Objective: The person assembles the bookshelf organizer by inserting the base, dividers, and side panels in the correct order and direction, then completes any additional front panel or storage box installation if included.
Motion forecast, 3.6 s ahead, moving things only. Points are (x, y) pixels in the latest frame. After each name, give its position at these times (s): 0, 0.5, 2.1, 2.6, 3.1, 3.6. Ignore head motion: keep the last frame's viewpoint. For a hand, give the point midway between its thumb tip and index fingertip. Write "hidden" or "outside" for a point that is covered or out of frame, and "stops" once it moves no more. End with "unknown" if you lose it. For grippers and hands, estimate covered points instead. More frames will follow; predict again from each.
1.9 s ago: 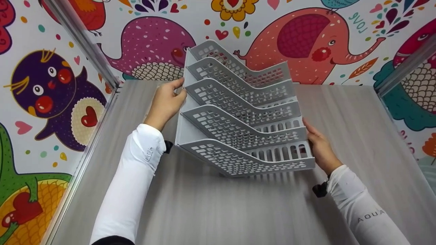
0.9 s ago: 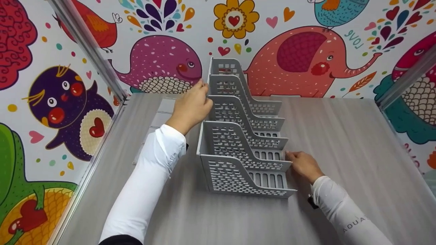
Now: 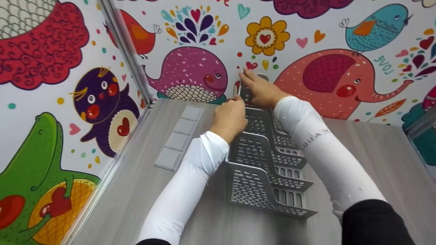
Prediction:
long flat gray front panel: (180, 137) (180, 137) (179, 134) (184, 135) (177, 108) (197, 61)
left hand: (240, 108) (241, 105) (170, 156) (168, 156) (174, 143) (203, 93)
right hand: (244, 90) (240, 86) (330, 176) stops

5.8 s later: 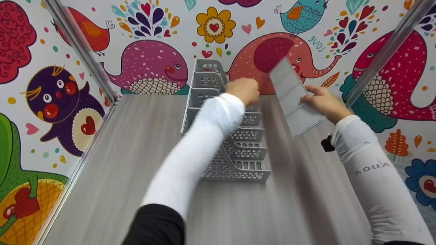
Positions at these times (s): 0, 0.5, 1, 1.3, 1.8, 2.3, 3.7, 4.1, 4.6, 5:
long flat gray front panel: (294, 97) (281, 120) (281, 122) (282, 123) (280, 122) (278, 122) (270, 126) stops
left hand: (252, 101) (254, 137) (255, 137) (255, 137) (255, 137) (257, 136) (259, 135) (257, 137) (252, 138) (254, 140)
right hand: (298, 96) (287, 117) (287, 118) (288, 120) (283, 119) (282, 121) (276, 126) stops

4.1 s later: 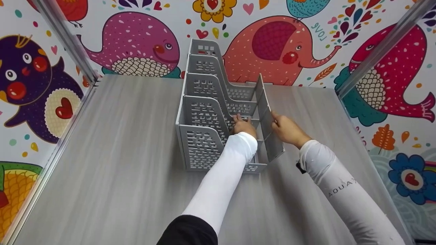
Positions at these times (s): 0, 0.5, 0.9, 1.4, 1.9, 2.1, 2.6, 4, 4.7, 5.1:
long flat gray front panel: (268, 118) (268, 118) (267, 119) (267, 117) (266, 119) (266, 119) (265, 119) (262, 121) stops
left hand: (250, 126) (248, 128) (250, 131) (261, 170) (261, 169) (263, 171) (264, 170) (259, 170) (255, 170) (255, 169)
right hand: (273, 119) (274, 118) (272, 120) (272, 120) (271, 122) (270, 121) (267, 106) (260, 110) stops

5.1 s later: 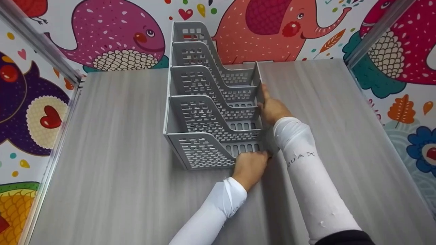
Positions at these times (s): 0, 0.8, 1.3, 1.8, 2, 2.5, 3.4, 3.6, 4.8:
gray slotted file organizer: (210, 103) (210, 102) (209, 102) (208, 102) (208, 102) (210, 101) (208, 101) (209, 102) (230, 95)
long flat gray front panel: (262, 109) (262, 109) (262, 110) (261, 111) (261, 111) (262, 110) (261, 111) (261, 112) (252, 147)
left hand: (261, 163) (261, 163) (262, 162) (262, 162) (262, 162) (264, 162) (266, 161) (269, 163) (215, 169)
right hand: (261, 96) (260, 98) (258, 97) (258, 98) (258, 97) (258, 99) (257, 102) (259, 103) (247, 149)

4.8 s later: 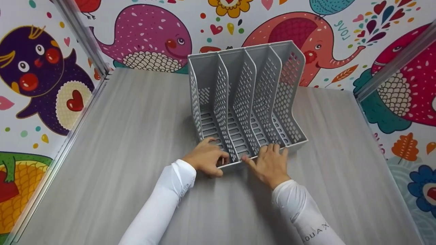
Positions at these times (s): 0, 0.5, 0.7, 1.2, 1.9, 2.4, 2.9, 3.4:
gray slotted file organizer: (245, 105) (254, 112) (254, 112) (255, 111) (253, 98) (252, 88) (251, 81) (250, 73)
long flat gray front panel: (259, 157) (251, 167) (251, 167) (250, 166) (248, 149) (247, 138) (246, 131) (246, 120)
left hand: (221, 172) (214, 166) (218, 166) (222, 164) (222, 147) (222, 137) (222, 129) (222, 117)
right hand: (253, 159) (248, 168) (249, 169) (267, 162) (266, 151) (265, 141) (263, 134) (262, 122)

